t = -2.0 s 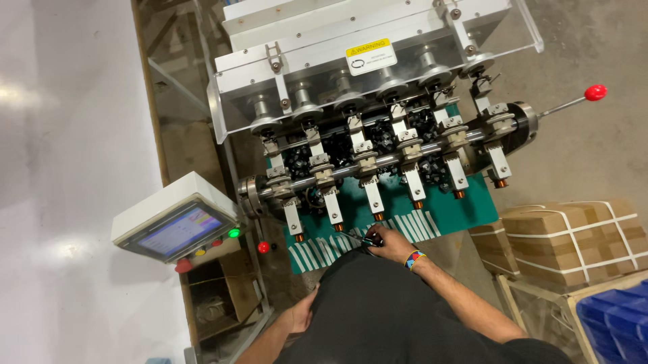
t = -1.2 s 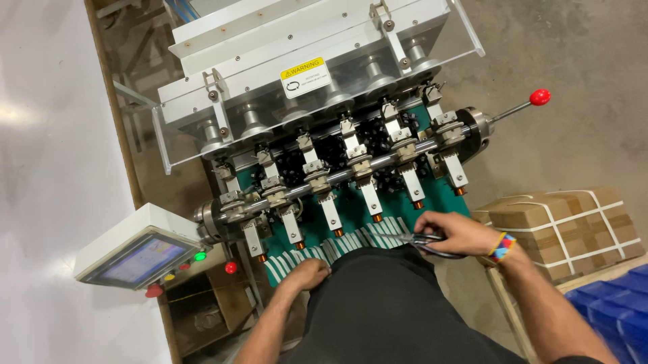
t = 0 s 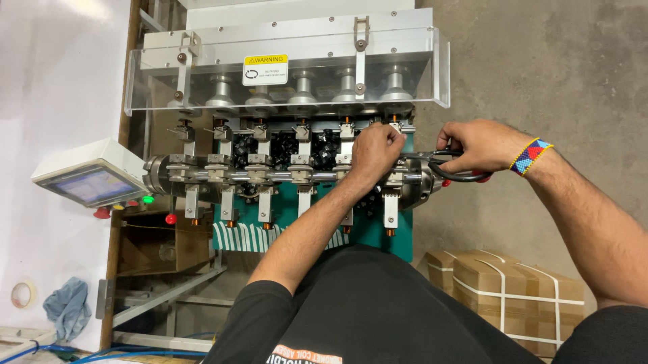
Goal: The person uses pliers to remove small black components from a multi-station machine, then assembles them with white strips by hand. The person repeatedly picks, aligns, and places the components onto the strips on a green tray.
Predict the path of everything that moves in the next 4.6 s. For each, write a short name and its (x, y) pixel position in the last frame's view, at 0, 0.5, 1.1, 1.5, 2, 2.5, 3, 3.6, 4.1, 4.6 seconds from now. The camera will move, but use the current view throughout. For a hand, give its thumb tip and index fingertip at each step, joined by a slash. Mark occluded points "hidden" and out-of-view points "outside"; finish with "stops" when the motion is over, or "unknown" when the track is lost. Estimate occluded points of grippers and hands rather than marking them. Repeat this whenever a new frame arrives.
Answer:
black-handled scissors: (437, 159) (451, 176) (443, 215) (443, 210) (387, 163) (389, 182) (342, 153) (336, 173) (280, 161) (263, 159)
left hand: (404, 137)/(396, 142) (394, 139)/(386, 141) (400, 142)/(396, 139) (383, 145)/(382, 139) (355, 140)/(345, 143) (349, 140)/(342, 144) (309, 130)/(302, 134) (297, 133)/(290, 137) (263, 138)/(255, 141) (218, 135)/(214, 140)
right hand: (439, 170)/(446, 149) (452, 189)/(456, 164) (448, 230)/(445, 202) (450, 222)/(448, 193) (392, 177)/(399, 149) (399, 195)/(401, 172) (346, 172)/(353, 140) (344, 186)/(347, 160) (284, 181)/(293, 148) (262, 188)/(281, 149)

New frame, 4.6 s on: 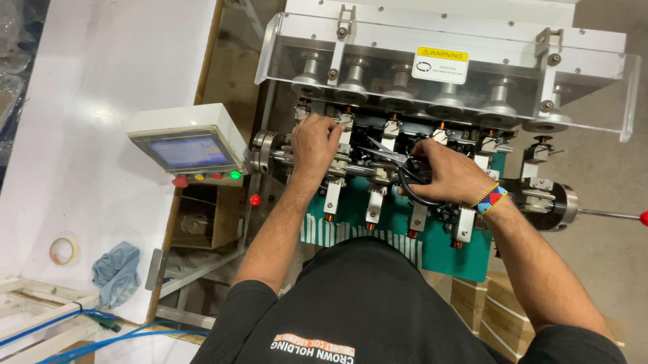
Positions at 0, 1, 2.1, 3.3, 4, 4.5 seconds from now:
black-handled scissors: (402, 162) (326, 146) (383, 265) (439, 302) hidden hidden
black bobbin with copper coil: (499, 252) (499, 252) (499, 252) hidden (500, 267) (422, 302)
left hand: (346, 127)/(336, 131) (284, 115)/(276, 116) (277, 122)/(270, 123) (551, 260)/(544, 249) (475, 303)/(478, 299) (414, 304)/(427, 291)
right hand: (403, 194)/(419, 154) (329, 173)/(343, 141) (380, 262)/(380, 254) (446, 301)/(444, 290) (498, 256)/(480, 258) (422, 281)/(419, 304)

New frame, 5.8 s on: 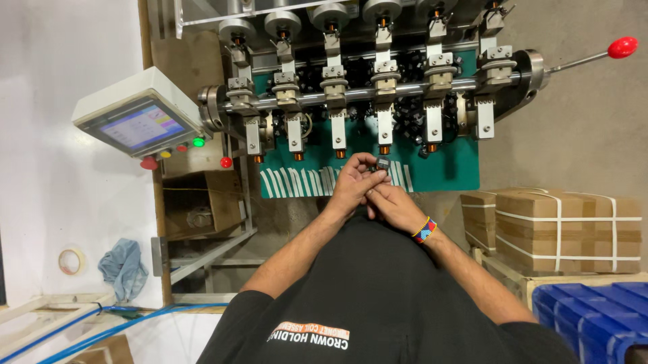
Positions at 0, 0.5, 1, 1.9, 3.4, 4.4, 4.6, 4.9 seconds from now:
black bobbin with copper coil: (382, 163) (374, 181) (378, 178) (342, 171) (398, 179) (434, 162) (441, 159) (450, 155)
black bobbin with copper coil: (432, 148) (432, 148) (432, 148) (432, 148) (432, 148) (432, 148) (434, 143) (410, 173)
white tape strip: (400, 176) (400, 176) (394, 199) (356, 182) (401, 180) hidden hidden hidden
left hand: (379, 174)/(375, 162) (378, 187)/(368, 175) (385, 186)/(376, 165) (345, 181)/(344, 163) (407, 183)/(398, 159) (429, 179)/(432, 173) (419, 185)/(421, 182) (404, 185)/(409, 172)
right hand: (370, 192)/(366, 205) (414, 168)/(413, 157) (398, 193)/(396, 189) (362, 204)/(366, 202) (410, 190)/(407, 176) (451, 151)/(439, 147) (437, 139)/(425, 148) (420, 169)/(414, 186)

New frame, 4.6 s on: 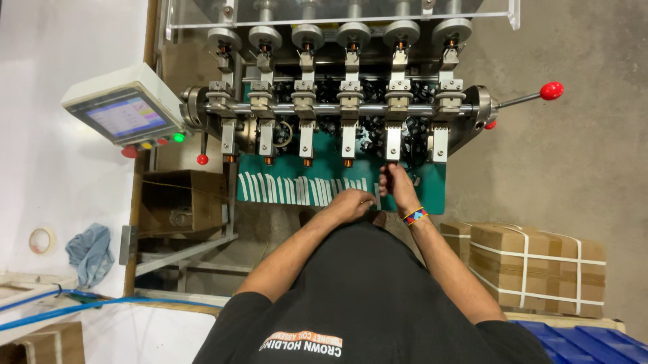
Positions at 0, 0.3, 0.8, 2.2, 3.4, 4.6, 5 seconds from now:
black bobbin with copper coil: (391, 167) (363, 192) (341, 192) (338, 201) (313, 180) (358, 199) (410, 192)
white tape strip: (364, 185) (364, 185) (364, 185) (364, 185) (334, 191) (359, 203) hidden
left hand: (373, 204)/(376, 202) (350, 200)/(356, 189) (336, 194)/(344, 181) (339, 207)/(332, 194) (316, 186)/(317, 173) (359, 200)/(358, 184) (341, 151)/(332, 140)
right hand: (393, 163)/(382, 170) (374, 189)/(367, 204) (353, 196)/(340, 213) (377, 185)/(376, 175) (325, 200)/(324, 207) (358, 208)/(360, 196) (406, 193)/(411, 184)

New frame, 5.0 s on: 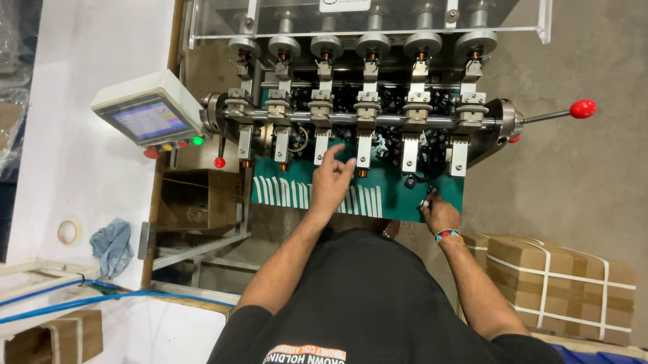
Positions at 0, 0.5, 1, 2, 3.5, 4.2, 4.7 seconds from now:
black bobbin with copper coil: (362, 173) (362, 173) (352, 188) (341, 192) (333, 201) (337, 198) (354, 201)
white tape strip: (379, 201) (379, 201) (373, 200) (359, 196) (333, 224) (343, 203) (358, 203)
left hand: (354, 163)/(346, 150) (372, 194)/(377, 191) (322, 215)/(327, 206) (340, 200)/(342, 184) (330, 214)/(333, 188) (331, 202)/(341, 197) (350, 216)/(353, 183)
right hand: (421, 205)/(427, 196) (381, 209)/(381, 201) (358, 184)/(349, 196) (358, 196)/(354, 207) (332, 204)/(337, 195) (344, 201)/(344, 199) (368, 199)/(366, 195)

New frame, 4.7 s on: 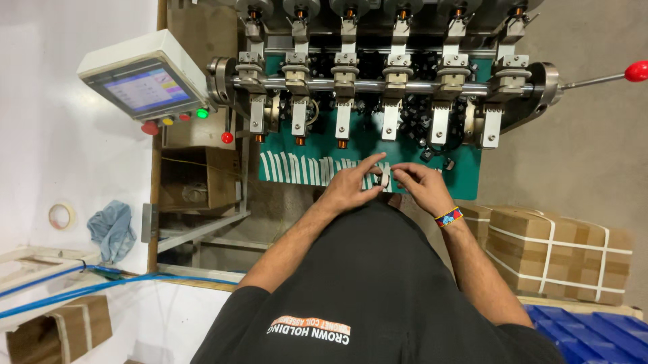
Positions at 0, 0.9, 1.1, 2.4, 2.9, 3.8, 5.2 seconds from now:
black bobbin with copper coil: (383, 174) (425, 172) (428, 167) stops
black bobbin with copper coil: (342, 144) (342, 144) (342, 144) (358, 156) (379, 156) (350, 177) (366, 152)
white tape strip: hidden (389, 173) (389, 173) (389, 173) (389, 173) (385, 178) (361, 165)
left hand: (379, 190)/(383, 155) (350, 126)/(341, 114) (378, 152)/(380, 147) (357, 165)/(357, 148) (380, 165)/(377, 149) (353, 184)/(348, 172) (368, 167)/(374, 151)
right hand: (397, 171)/(393, 168) (422, 176)/(425, 167) (403, 178)/(404, 168) (365, 183)/(369, 183) (385, 181)/(382, 194) (378, 172)/(379, 167) (368, 185)/(366, 193)

